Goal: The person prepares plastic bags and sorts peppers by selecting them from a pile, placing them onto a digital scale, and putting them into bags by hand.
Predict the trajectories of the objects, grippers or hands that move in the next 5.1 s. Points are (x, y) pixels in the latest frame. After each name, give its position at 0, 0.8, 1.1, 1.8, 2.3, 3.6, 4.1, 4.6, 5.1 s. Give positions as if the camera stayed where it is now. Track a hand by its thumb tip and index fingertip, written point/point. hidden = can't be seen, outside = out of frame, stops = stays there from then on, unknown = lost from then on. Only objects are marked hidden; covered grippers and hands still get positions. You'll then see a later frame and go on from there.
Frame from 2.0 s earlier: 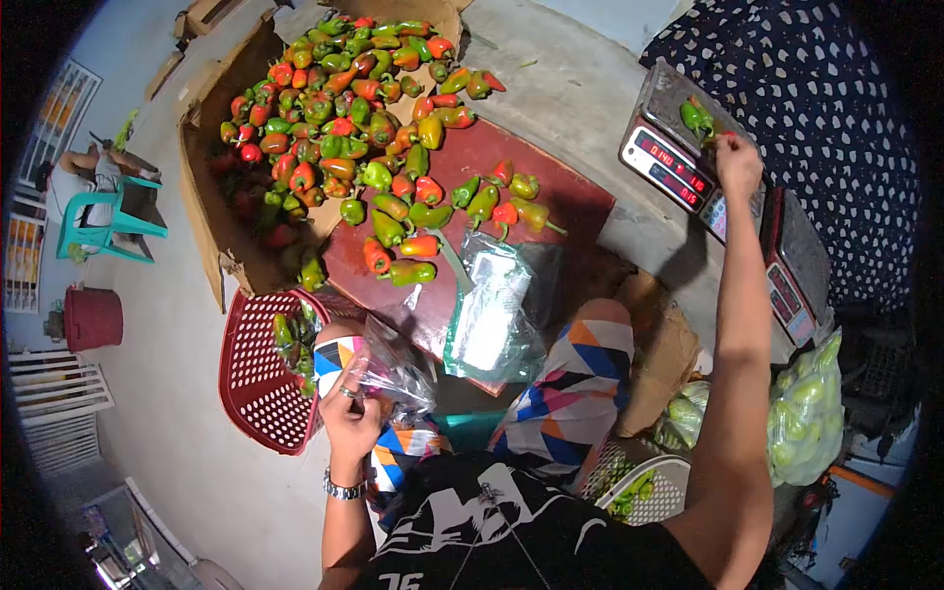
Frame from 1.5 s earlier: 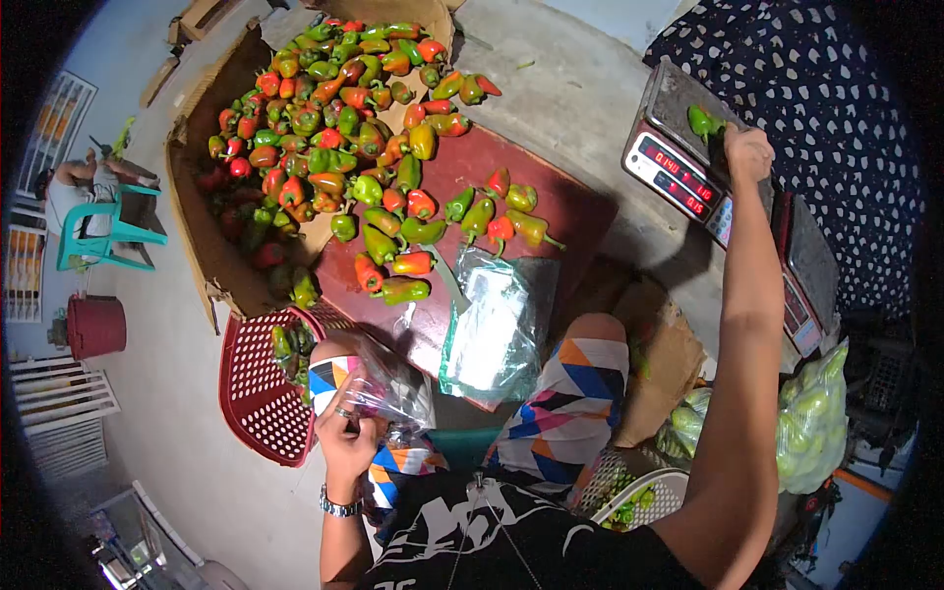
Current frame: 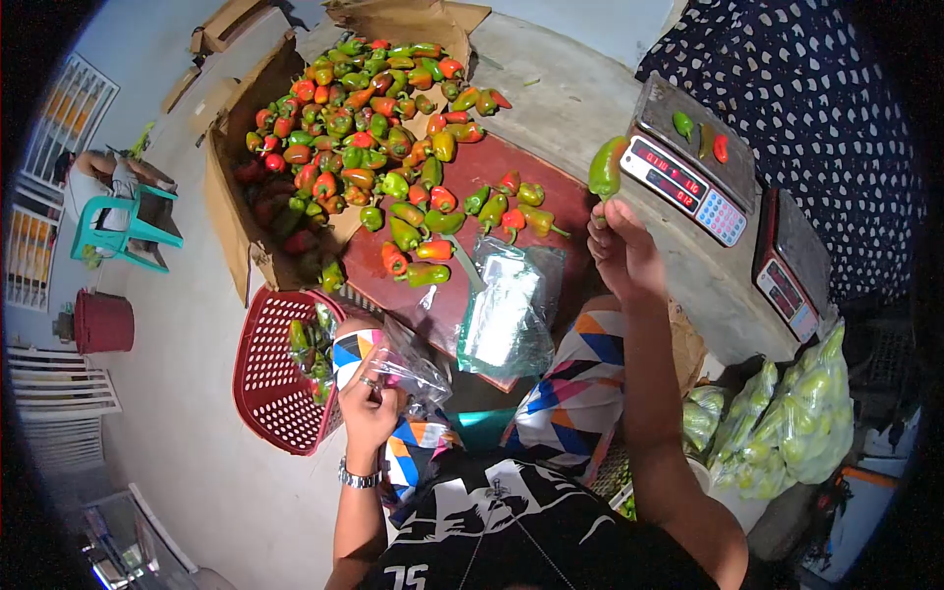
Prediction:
clear plastic bag: (409, 369) (409, 372) (412, 368) (410, 367) (411, 363) (409, 364) (410, 364) (406, 361) (390, 363)
green pepper with an orange blush: (606, 167) (594, 156) (567, 238) (524, 203) (529, 205) (684, 305) (647, 267) hidden hidden
right hand: (613, 204)/(600, 210) (598, 197)/(585, 202) (598, 209)/(561, 210) (530, 222)/(529, 191) (536, 216)/(523, 197) (689, 297)/(684, 299) (651, 263)/(652, 259) (346, 220)/(344, 213) (317, 205)/(319, 200)

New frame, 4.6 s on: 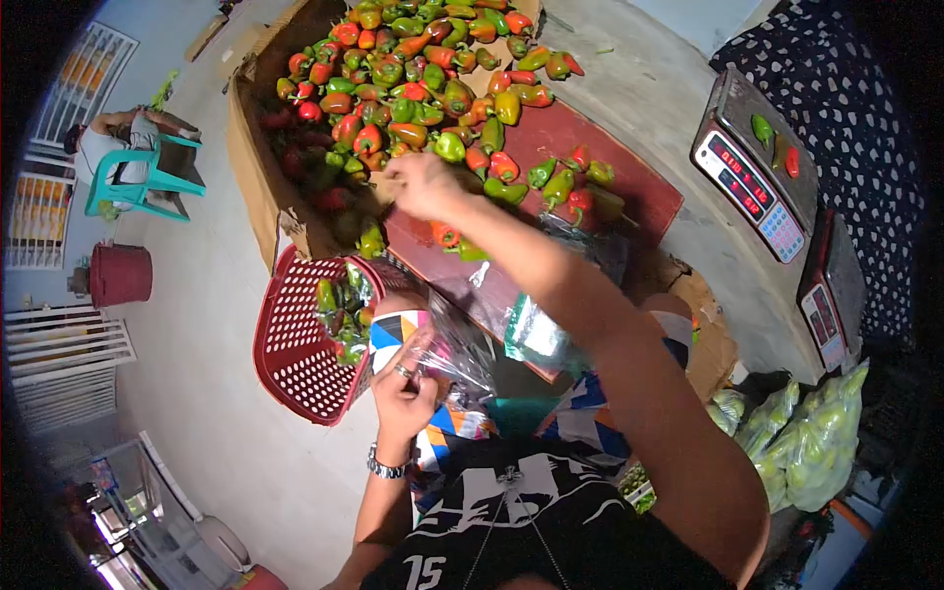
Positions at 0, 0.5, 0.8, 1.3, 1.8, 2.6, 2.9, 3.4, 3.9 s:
clear plastic bag: (457, 354) (439, 354) (447, 355) (460, 362) (463, 364) (475, 352) (476, 350) (472, 351) (467, 362)
long green pepper: hidden (352, 157) (405, 145) (524, 224) (518, 246) (819, 188) (800, 173) (804, 181) (804, 181)
left hand: (421, 378)/(428, 331) (410, 378)/(415, 335) (419, 379)/(425, 336) (429, 380)/(441, 340) (431, 381)/(442, 338) (434, 378)/(448, 330) (435, 375)/(447, 324) (429, 379)/(439, 328) (429, 379)/(438, 332)
right hand: (394, 182)/(391, 174) (359, 163)/(360, 156) (446, 118)/(437, 133) (518, 153)/(491, 179) (524, 213)/(494, 218) (803, 187)/(819, 204) (803, 167)/(812, 185) (672, 319)/(689, 304) (646, 319)/(665, 304)

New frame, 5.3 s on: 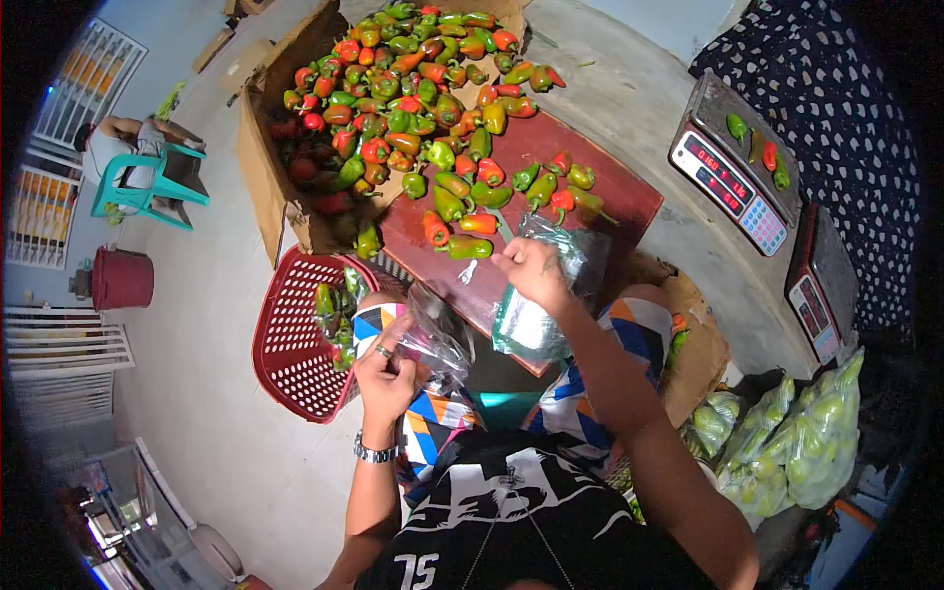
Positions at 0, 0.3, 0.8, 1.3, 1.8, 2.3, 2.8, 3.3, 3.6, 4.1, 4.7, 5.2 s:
clear plastic bag: (437, 342) (438, 341) (440, 340) (438, 338) (451, 340) (458, 339) (460, 341) (460, 343) (456, 346) (455, 338) stops
small green pepper: (525, 177) (525, 177) (525, 177) (519, 165) (584, 121) (767, 177) (765, 163) (765, 163) (765, 163) hidden hidden (763, 162)
left hand: (402, 359)/(407, 318) (406, 357)/(413, 318) (408, 357)/(417, 318) (408, 360)/(417, 322) (415, 356)/(428, 319) (427, 354)/(442, 318) stops
right hand: (498, 259)/(512, 265) (497, 266)/(517, 276) (481, 209)/(485, 206) (507, 181)/(513, 166) (596, 115)/(597, 114) (765, 190)/(775, 173) (766, 191)/(776, 183) (662, 314)/(664, 295) (697, 209)/(694, 209) (729, 117)/(741, 114) (731, 130)/(751, 127) (762, 164)/(776, 164)

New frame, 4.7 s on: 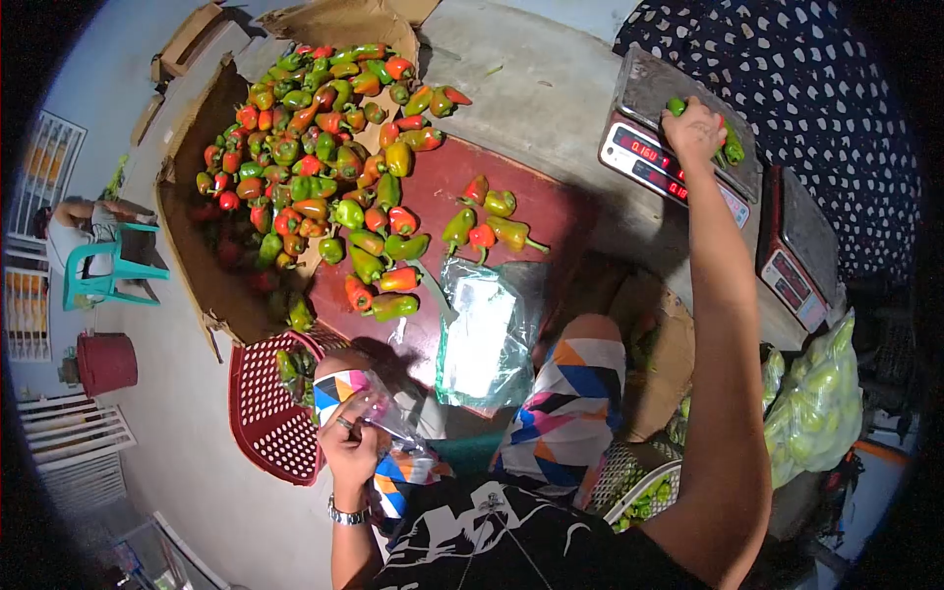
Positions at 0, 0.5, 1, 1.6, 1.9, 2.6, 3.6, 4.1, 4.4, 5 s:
clear plastic bag: (394, 409) (391, 412) (383, 417) (367, 420) (367, 423) (377, 419) (388, 414) (378, 414) (377, 418) (364, 424)
small green pepper: hidden (709, 139) (658, 187) (367, 312) (402, 205) (417, 192) stops
small red pepper: (715, 128) (715, 128) (715, 128) (715, 128) (715, 128) (715, 128) (715, 128) (717, 121) (729, 128) (436, 174)
left hand: (365, 430)/(372, 400) (362, 429)/(371, 401) (358, 430)/(364, 403) (346, 434)/(350, 407) (344, 432)/(348, 406) (351, 429)/(355, 403) (362, 419)/(372, 395) (355, 424)/(365, 399) (351, 427)/(361, 406) (342, 433)/(348, 409)
right hand: (666, 110)/(690, 101) (708, 142)/(725, 137) (658, 166)/(637, 167) (377, 326)/(371, 306) (400, 211)/(416, 207) (417, 231)/(421, 228) (718, 133)/(737, 132) (714, 129)/(738, 129) (715, 128)/(731, 125) (351, 197)/(352, 182)

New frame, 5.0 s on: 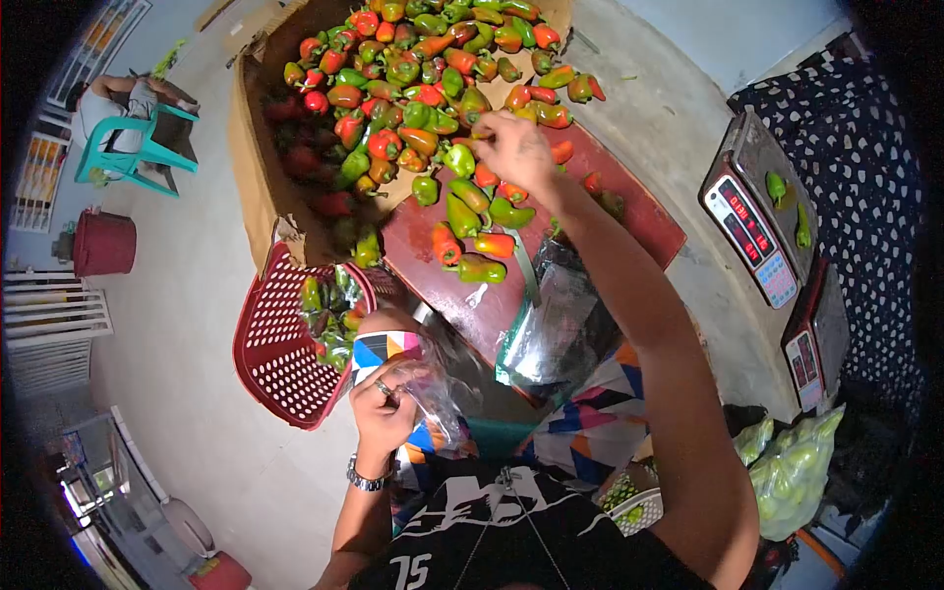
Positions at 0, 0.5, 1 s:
clear plastic bag: (437, 391) (437, 393) (458, 406)
plump olive-green pepper: (490, 143) (461, 126) (768, 189)
left hand: (404, 395)/(423, 370) (407, 395)/(426, 371) (424, 392)/(443, 373)
right hand: (478, 144)/(483, 130) (483, 124)/(470, 123) (774, 214)/(768, 202)

